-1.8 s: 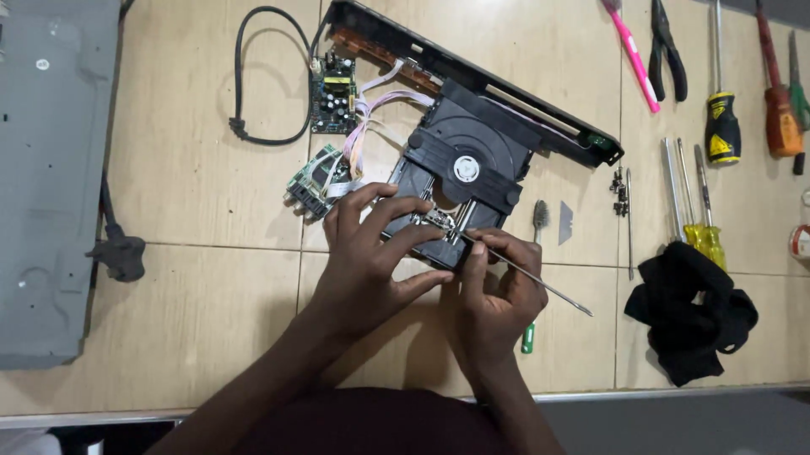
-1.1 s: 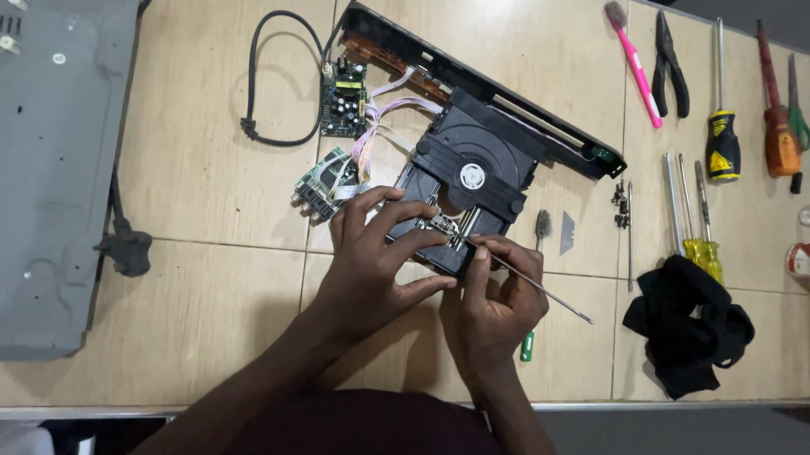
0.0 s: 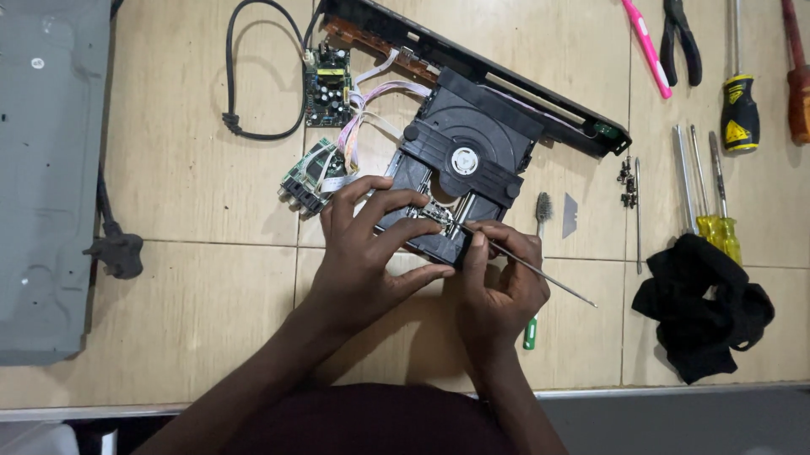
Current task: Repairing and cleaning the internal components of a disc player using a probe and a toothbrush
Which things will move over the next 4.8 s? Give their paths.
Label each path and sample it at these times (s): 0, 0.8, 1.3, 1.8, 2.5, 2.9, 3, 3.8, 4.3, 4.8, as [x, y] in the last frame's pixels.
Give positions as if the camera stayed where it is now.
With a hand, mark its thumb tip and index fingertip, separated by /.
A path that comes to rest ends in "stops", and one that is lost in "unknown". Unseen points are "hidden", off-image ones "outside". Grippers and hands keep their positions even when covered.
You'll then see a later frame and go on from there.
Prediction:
thin metal probe: [528, 264] [521, 265] [519, 264] [525, 262] [520, 265] [517, 265] [517, 267] [531, 267] [550, 262] [526, 257]
right hand: [485, 237]/[480, 232] [480, 237]/[479, 232] [481, 235]/[479, 228] [481, 234]/[478, 229] [481, 235]/[477, 231] [478, 235]/[475, 230] [478, 236]/[475, 231] [494, 237]/[487, 230] [529, 271]/[537, 266] [515, 270]/[517, 273]

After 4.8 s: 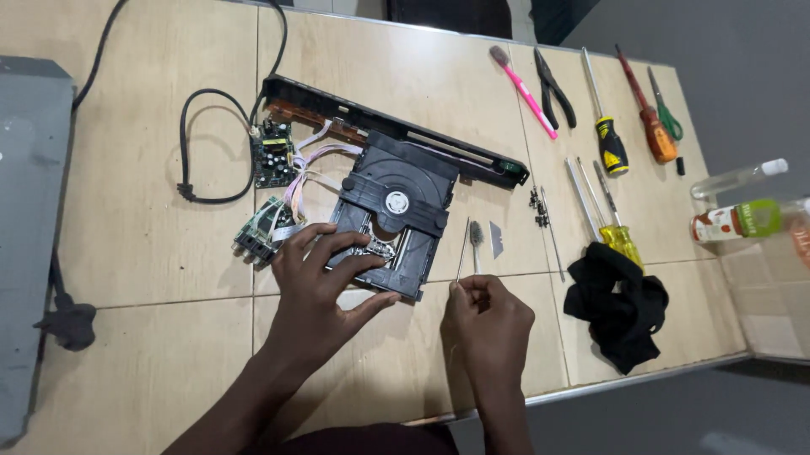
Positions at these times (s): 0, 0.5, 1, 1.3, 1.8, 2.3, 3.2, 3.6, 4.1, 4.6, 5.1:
thin metal probe: [459, 272] [475, 283] [452, 313] [483, 298] [530, 278] [529, 254] stops
green and white toothbrush: [477, 276] [477, 276] [477, 276] [477, 276] [477, 276] [477, 276] [424, 304] [409, 305] stops
right hand: [455, 287]/[458, 290] [476, 292]/[474, 301] [450, 324]/[453, 343] [469, 331]/[469, 348] [531, 300]/[535, 318] [473, 303]/[486, 307] [443, 321]/[427, 289] [415, 340]/[400, 289] stops

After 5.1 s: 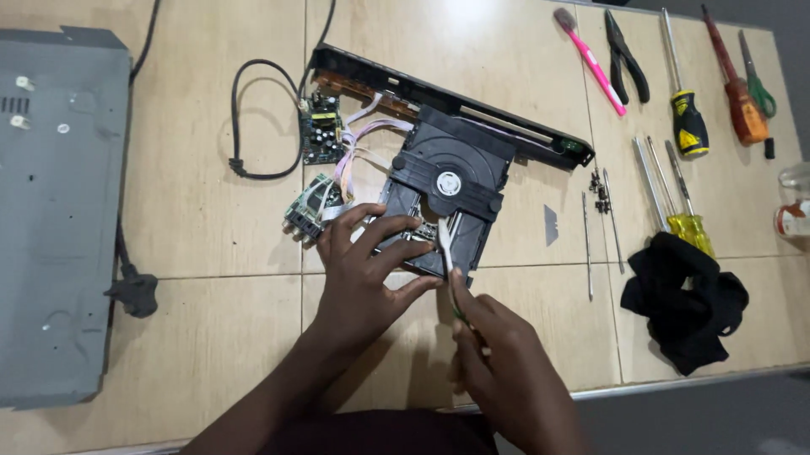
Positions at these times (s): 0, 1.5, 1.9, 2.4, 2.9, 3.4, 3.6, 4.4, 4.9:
green and white toothbrush: [454, 293] [471, 315] [544, 275] [524, 252] [514, 247] [514, 242] stops
right hand: [457, 332]/[445, 271] [486, 341]/[470, 292] [550, 298]/[553, 279] [562, 248]/[543, 251] [548, 243]/[532, 241] stops

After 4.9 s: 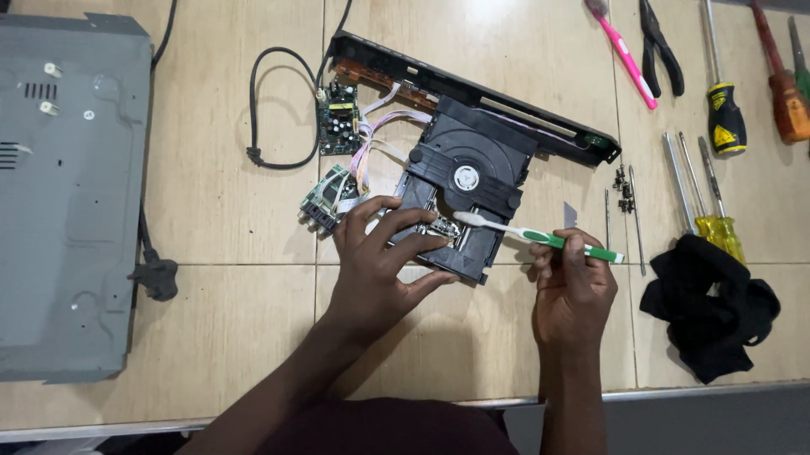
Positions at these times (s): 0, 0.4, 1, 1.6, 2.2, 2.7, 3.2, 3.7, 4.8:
thin metal probe: [607, 241] [607, 241] [607, 241] [607, 241] [607, 241] [607, 241] [607, 241] [607, 241] [639, 194]
green and white toothbrush: [537, 236] [535, 240] [535, 241] [535, 242] [539, 237] [539, 236] [584, 265] [538, 277] [538, 277]
right hand: [574, 241]/[557, 237] [576, 241]/[557, 239] [575, 240]/[556, 238] [575, 242]/[556, 239] [577, 241]/[559, 238] [581, 241]/[561, 236] [585, 295]/[583, 277] [600, 292]/[623, 279] [656, 207]/[650, 195]

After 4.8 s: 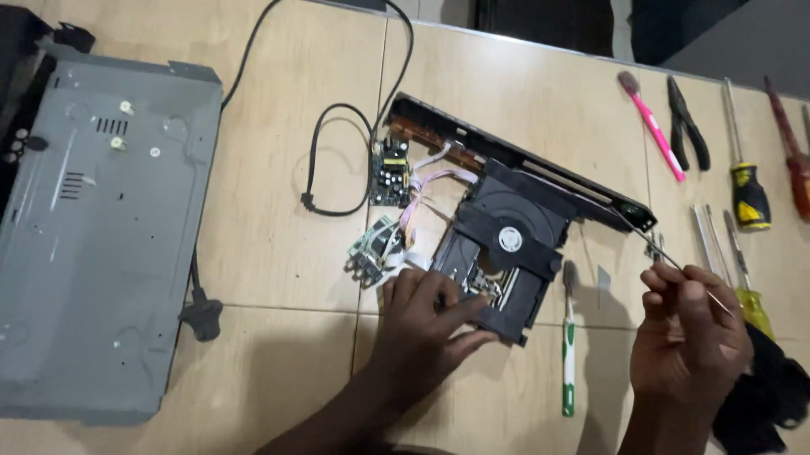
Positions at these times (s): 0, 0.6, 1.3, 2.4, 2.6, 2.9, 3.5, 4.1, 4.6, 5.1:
thin metal probe: [680, 268] [594, 282] [575, 287] [595, 282] [573, 282] [564, 284] [562, 282] [559, 286] [557, 300] [563, 293]
left hand: [495, 340]/[484, 300] [497, 326]/[483, 282] [505, 334]/[484, 278] [496, 323]/[475, 286] [495, 319]/[475, 282] [496, 325]/[473, 284] [492, 331]/[473, 291] [493, 332]/[473, 288] [492, 331]/[474, 274] [493, 331]/[472, 281]
right hand: [700, 284]/[692, 271] [594, 270]/[619, 286] [577, 277]/[647, 228] [561, 276]/[548, 274] [537, 280]/[537, 276] [519, 280]/[522, 278] [519, 282]/[520, 279] [515, 286]/[512, 281] [511, 288]/[501, 286] [518, 286]/[506, 288]

